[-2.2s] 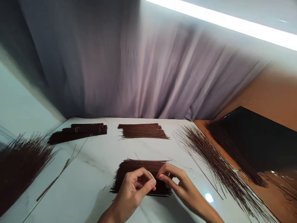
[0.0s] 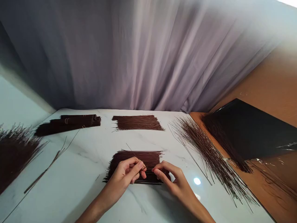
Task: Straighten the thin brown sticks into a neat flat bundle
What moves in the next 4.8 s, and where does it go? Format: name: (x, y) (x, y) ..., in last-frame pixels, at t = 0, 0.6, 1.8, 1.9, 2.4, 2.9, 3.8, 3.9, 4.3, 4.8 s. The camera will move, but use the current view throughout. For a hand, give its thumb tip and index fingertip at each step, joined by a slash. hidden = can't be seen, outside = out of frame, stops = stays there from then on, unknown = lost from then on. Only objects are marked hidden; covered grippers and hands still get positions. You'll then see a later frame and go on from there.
thin brown stick: (135, 155) (134, 158) hidden hidden (146, 154) (143, 145) hidden hidden hidden hidden
thin brown stick: hidden hidden hidden hidden (149, 158) (149, 147) hidden hidden hidden (136, 142)
left hand: (145, 160)/(147, 171) (145, 161)/(147, 170) (146, 166)/(143, 171) (144, 163)/(142, 169) (145, 162)/(142, 168) (145, 150)/(145, 152) (135, 124)/(136, 127) (135, 124)/(135, 127) (132, 122)/(135, 125) (126, 145)/(129, 143)
right hand: (155, 169)/(153, 176) (159, 169)/(158, 174) (149, 153)/(145, 153) (156, 151)/(152, 154) (166, 164)/(160, 165) unknown

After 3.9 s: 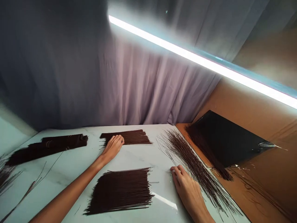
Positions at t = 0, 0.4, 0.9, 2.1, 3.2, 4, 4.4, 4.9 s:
thin brown stick: hidden hidden (121, 161) (130, 170) (127, 173) (122, 171) (119, 170) (119, 171)
thin brown stick: hidden hidden hidden (124, 171) (123, 174) (113, 168) (108, 165) (111, 167)
left hand: (123, 141)/(124, 144) (119, 140)/(123, 142) (111, 166)/(114, 164) (126, 172)/(127, 180) (126, 174)/(127, 183) (119, 173)/(122, 184) (118, 167)/(121, 178) (120, 168)/(119, 179)
right hand: (175, 171)/(173, 171) (169, 169)/(168, 166) (130, 172)/(131, 175) (142, 188)/(137, 182) (140, 190)/(135, 182) (157, 182)/(155, 179) (145, 189)/(141, 188) (135, 192)/(133, 189)

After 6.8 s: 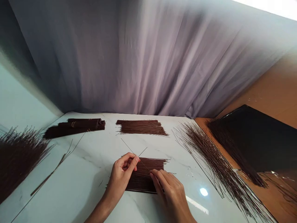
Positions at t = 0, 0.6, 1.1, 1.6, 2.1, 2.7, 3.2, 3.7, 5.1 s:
thin brown stick: (138, 157) (140, 158) (142, 159) hidden hidden hidden hidden hidden (156, 157)
thin brown stick: (134, 154) (134, 154) (136, 155) (141, 157) (138, 155) (134, 157) (135, 157) (133, 156) (164, 156)
left hand: (139, 157)/(139, 164) (141, 158)/(142, 165) (142, 159)/(143, 166) (150, 172)/(148, 185) (145, 166)/(143, 178) (142, 165)/(140, 179) (145, 170)/(144, 177) (145, 170)/(142, 177) (157, 164)/(156, 168)
right hand: (155, 176)/(152, 175) (156, 176)/(152, 176) (156, 176)/(151, 176) (158, 171)/(154, 177) (158, 177)/(151, 179) (155, 181)/(152, 188) (158, 178)/(158, 184) (151, 160)/(139, 152) (152, 182)/(146, 174)

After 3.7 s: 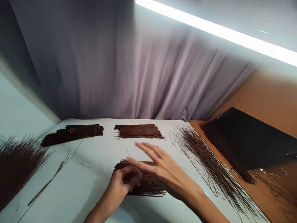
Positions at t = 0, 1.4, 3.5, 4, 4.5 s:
thin brown stick: hidden (152, 159) hidden hidden (153, 145)
thin brown stick: (131, 159) (161, 158) hidden hidden hidden
left hand: (143, 172)/(140, 179) (153, 165)/(153, 170) unknown
right hand: (148, 162)/(137, 155) (149, 183)/(144, 177) (151, 163)/(151, 165) (165, 161)/(162, 166) (155, 169)/(153, 173)

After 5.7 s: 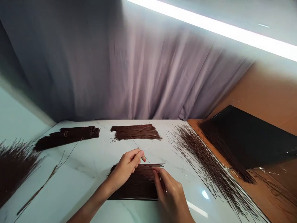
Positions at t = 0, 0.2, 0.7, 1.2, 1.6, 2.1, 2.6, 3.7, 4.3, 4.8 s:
thin brown stick: (142, 152) (143, 151) (144, 150) (145, 152) (146, 153) (153, 165) (152, 166) (152, 164) (141, 158) (145, 160)
thin brown stick: (143, 155) (144, 155) (144, 155) (144, 155) (146, 156) hidden hidden (144, 155) (139, 154) (148, 160)
left hand: (144, 151)/(145, 162) (145, 151)/(145, 163) (146, 151)/(145, 161) (146, 151)/(147, 161) (147, 153)/(147, 164) (159, 175)/(151, 195) (160, 178)/(155, 196) (151, 159)/(154, 178) (149, 164)/(145, 173) (148, 161)/(145, 167)
right hand: (157, 175)/(152, 172) (158, 173)/(153, 170) (157, 173)/(152, 171) (157, 173)/(152, 170) (156, 173)/(151, 172) (164, 166)/(162, 173) (164, 165)/(163, 171) (164, 168)/(163, 175) (168, 157)/(164, 157) (161, 153)/(154, 156)

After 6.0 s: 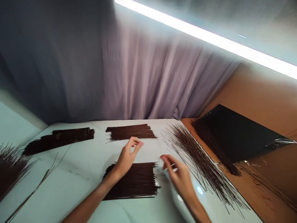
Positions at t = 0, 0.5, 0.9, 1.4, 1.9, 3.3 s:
thin brown stick: hidden hidden (155, 174) (167, 153) (147, 154) (140, 156)
left hand: (141, 142)/(141, 144) (134, 133)/(135, 129) (134, 135)/(135, 131) (131, 131)/(133, 133) (139, 152)/(140, 157) (137, 150)/(138, 160)
right hand: (165, 157)/(163, 161) (165, 163)/(164, 161) (165, 172)/(165, 178) (179, 164)/(178, 165) (158, 172)/(153, 170) (154, 177)/(151, 173)

